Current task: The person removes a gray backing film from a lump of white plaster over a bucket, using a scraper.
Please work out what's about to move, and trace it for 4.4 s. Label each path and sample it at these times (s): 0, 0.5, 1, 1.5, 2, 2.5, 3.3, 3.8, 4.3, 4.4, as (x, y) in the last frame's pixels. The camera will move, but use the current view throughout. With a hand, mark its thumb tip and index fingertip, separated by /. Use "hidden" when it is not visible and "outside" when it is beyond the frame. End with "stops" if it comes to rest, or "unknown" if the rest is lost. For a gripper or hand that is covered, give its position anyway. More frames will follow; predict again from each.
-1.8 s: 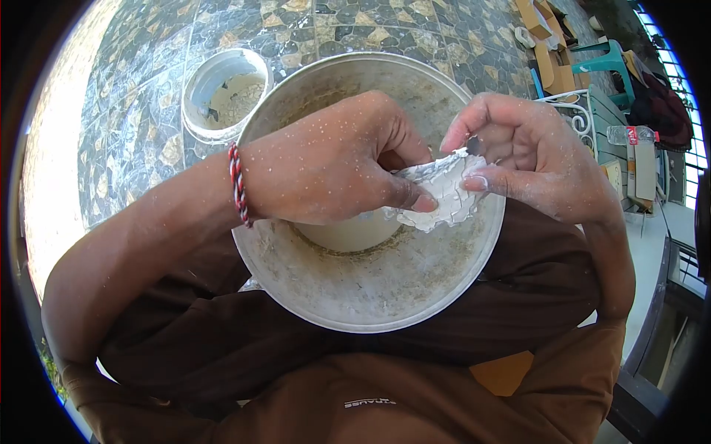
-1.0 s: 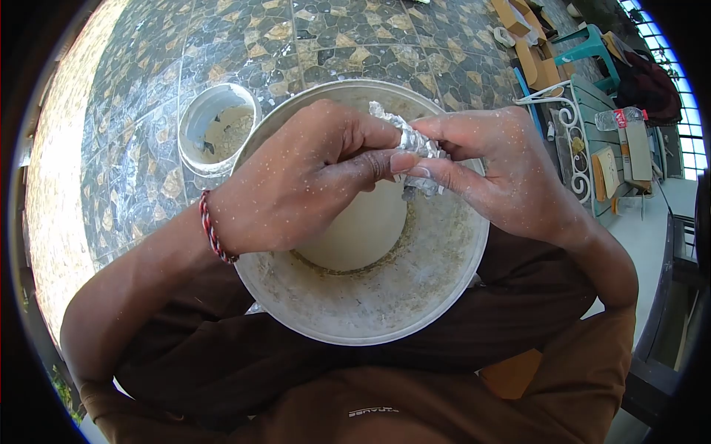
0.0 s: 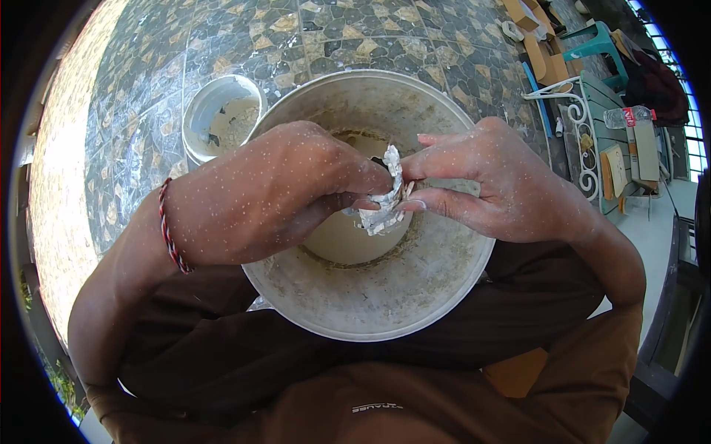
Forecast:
gray film coated with white plaster: (388, 200) (405, 237) (393, 236) (394, 199) (392, 190) (379, 202) (392, 196) (385, 224) (377, 207) (369, 202)
left hand: (351, 204)/(368, 194) (324, 239)/(384, 233) (321, 232)/(368, 221) (374, 204)/(380, 179) (363, 198)/(371, 172) (362, 204)/(369, 182) (369, 197)/(381, 190) (338, 227)/(377, 221) (343, 245)/(379, 207) (338, 245)/(368, 208)
right hand: (414, 212)/(399, 176) (407, 256)/(438, 220) (406, 249)/(419, 229) (397, 227)/(426, 207) (399, 221)/(440, 194) (393, 249)/(410, 191) (390, 210)/(413, 201) (401, 248)/(410, 233) (403, 235)/(401, 214) (410, 230)/(399, 206)

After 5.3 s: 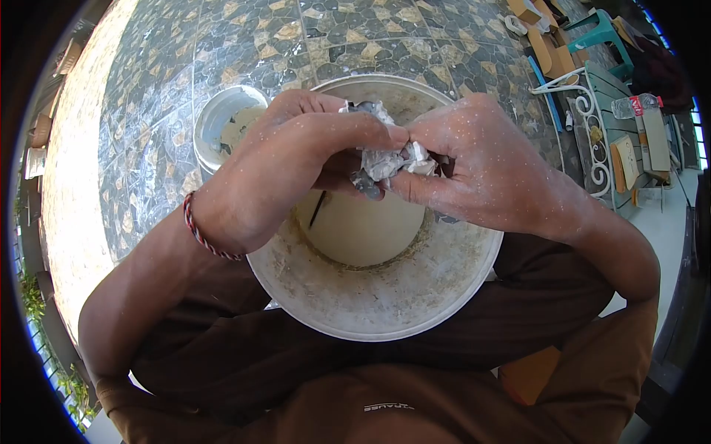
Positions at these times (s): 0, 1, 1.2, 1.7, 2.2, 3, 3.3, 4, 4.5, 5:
gray film coated with white plaster: (384, 153) (361, 119) (371, 130) (352, 117) (354, 120) (323, 103) (332, 122) (333, 80) (326, 98) (348, 80)
left hand: (384, 141)/(389, 157) (362, 97)/(366, 127) (385, 123)/(377, 149) (354, 82)/(371, 115) (370, 107)/(366, 136) (264, 56)/(290, 74) (272, 63)/(292, 88) (297, 20)/(351, 44) (318, 77)/(350, 72) (327, 4)/(392, 39)
right hand: (399, 187)/(414, 161) (401, 174)/(435, 138) (381, 188)/(400, 139) (401, 193)/(427, 164) (399, 178)/(410, 152) (417, 194)/(439, 165) (388, 206)/(428, 155) (380, 164)/(390, 136) (413, 173)/(436, 127) (390, 156)/(414, 130)

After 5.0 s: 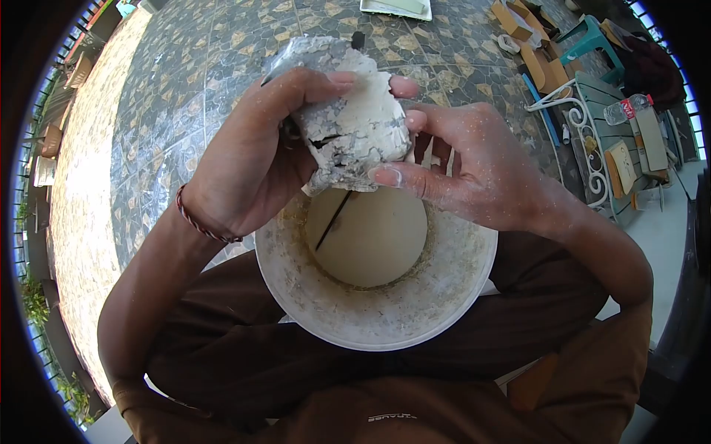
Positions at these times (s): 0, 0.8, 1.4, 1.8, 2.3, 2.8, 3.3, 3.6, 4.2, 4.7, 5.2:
gray film coated with white plaster: (347, 120) (337, 123) (348, 135) (350, 159) (343, 168) (336, 173) (345, 151) (351, 156) (347, 161) (345, 165) (350, 147)
left hand: (326, 62)/(381, 83) (316, 78)/(365, 105) (371, 165)/(367, 97) (369, 179)/(366, 131) (352, 190)/(353, 151) (341, 176)/(350, 150) (356, 178)/(349, 133) (366, 188)/(358, 145) (356, 200)/(340, 135) (352, 200)/(358, 143) (367, 153)/(361, 125)
right hand: (384, 181)/(405, 158) (383, 201)/(388, 178) (394, 169)/(401, 155) (373, 189)/(382, 202) (393, 189)/(375, 191) (405, 211)/(380, 176) (376, 200)/(405, 178) (379, 202)/(404, 186) (397, 205)/(401, 205) (393, 206)/(403, 192) (391, 187)/(422, 183)

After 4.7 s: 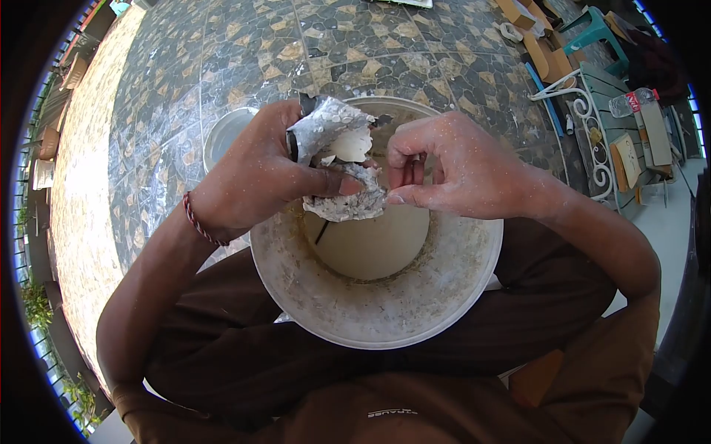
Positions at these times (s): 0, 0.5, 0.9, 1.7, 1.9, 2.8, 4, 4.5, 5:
gray film coated with white plaster: (341, 158) (346, 138) (355, 141) (362, 135) (361, 133) (417, 150) (409, 141) (351, 149) (342, 170)
left hand: (349, 195)/(355, 134) (364, 145)/(358, 115) (357, 105)/(359, 107) (352, 131)/(365, 119) (350, 137)/(362, 119) (378, 191)/(404, 169) (360, 184)/(370, 142) (322, 133)/(342, 125) (357, 138)/(363, 121)
right hand: (393, 201)/(404, 186) (391, 182)/(425, 176) (389, 171)/(401, 171) (400, 133)/(398, 134) (403, 131)/(399, 133) (413, 115)/(395, 108) (422, 119)/(379, 103) (398, 179)/(365, 144) (379, 141)/(371, 131)

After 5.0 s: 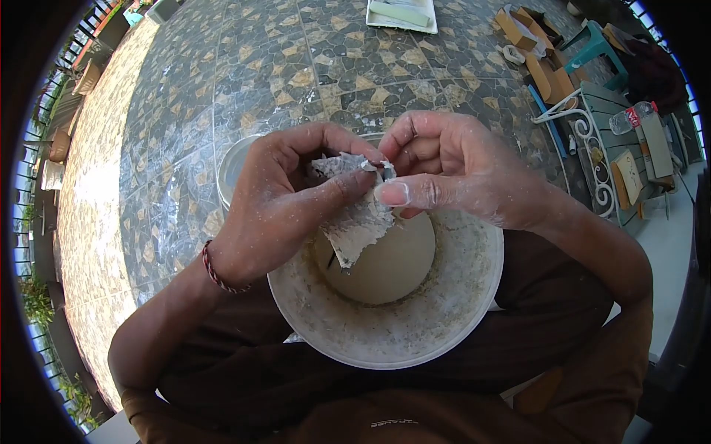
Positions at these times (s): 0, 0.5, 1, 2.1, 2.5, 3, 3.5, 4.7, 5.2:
gray film coated with white plaster: (355, 209) (350, 203) (339, 212) (339, 225) (346, 225) (346, 223) (350, 224) (349, 212) (355, 205)
left hand: (369, 180)/(374, 163) (369, 189)/(361, 159) (364, 199)/(353, 179) (359, 218)/(356, 206) (362, 219)/(361, 209) (362, 216)/(362, 209) (360, 217)/(360, 210) (367, 212)/(359, 190) (360, 190)/(362, 172)
right hand: (388, 184)/(381, 171) (389, 179)/(395, 165) (393, 187)/(383, 182) (397, 207)/(388, 218) (399, 201)/(382, 205) (401, 209)/(381, 204) (401, 212)/(380, 204) (394, 222)/(405, 215) (408, 197)/(399, 186)

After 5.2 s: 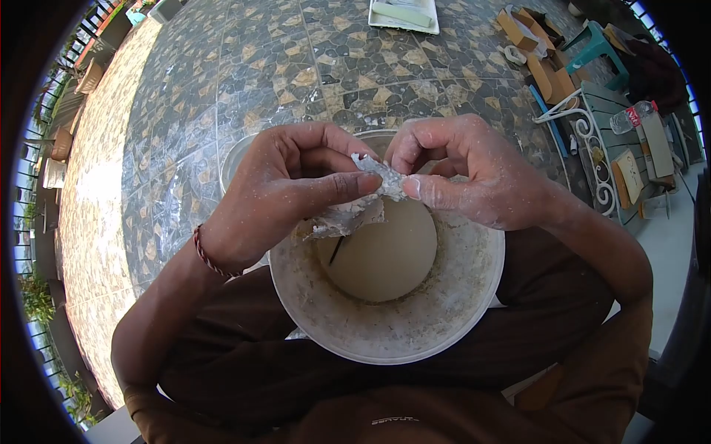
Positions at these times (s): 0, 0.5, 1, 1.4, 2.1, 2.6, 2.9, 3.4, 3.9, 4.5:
gray film coated with white plaster: (359, 198) (379, 197) (371, 197) (372, 197) (376, 206) (371, 188) (372, 190) (392, 170) (398, 181) (426, 190)
left hand: (364, 182)/(366, 166) (375, 205)/(380, 168) (372, 205)/(371, 161) (375, 210)/(370, 165) (374, 214)/(374, 167) (372, 188)/(365, 154) (365, 185)/(359, 161) (362, 201)/(353, 187) (359, 195)/(351, 210) (343, 234)/(379, 198)
right hand: (411, 190)/(401, 180) (401, 184)/(396, 179) (416, 191)/(397, 176) (410, 195)/(396, 180) (400, 197)/(399, 187) (418, 187)/(405, 184) (417, 188)/(406, 183) (417, 157)/(419, 166) (423, 155)/(426, 171) (441, 159)/(428, 163)

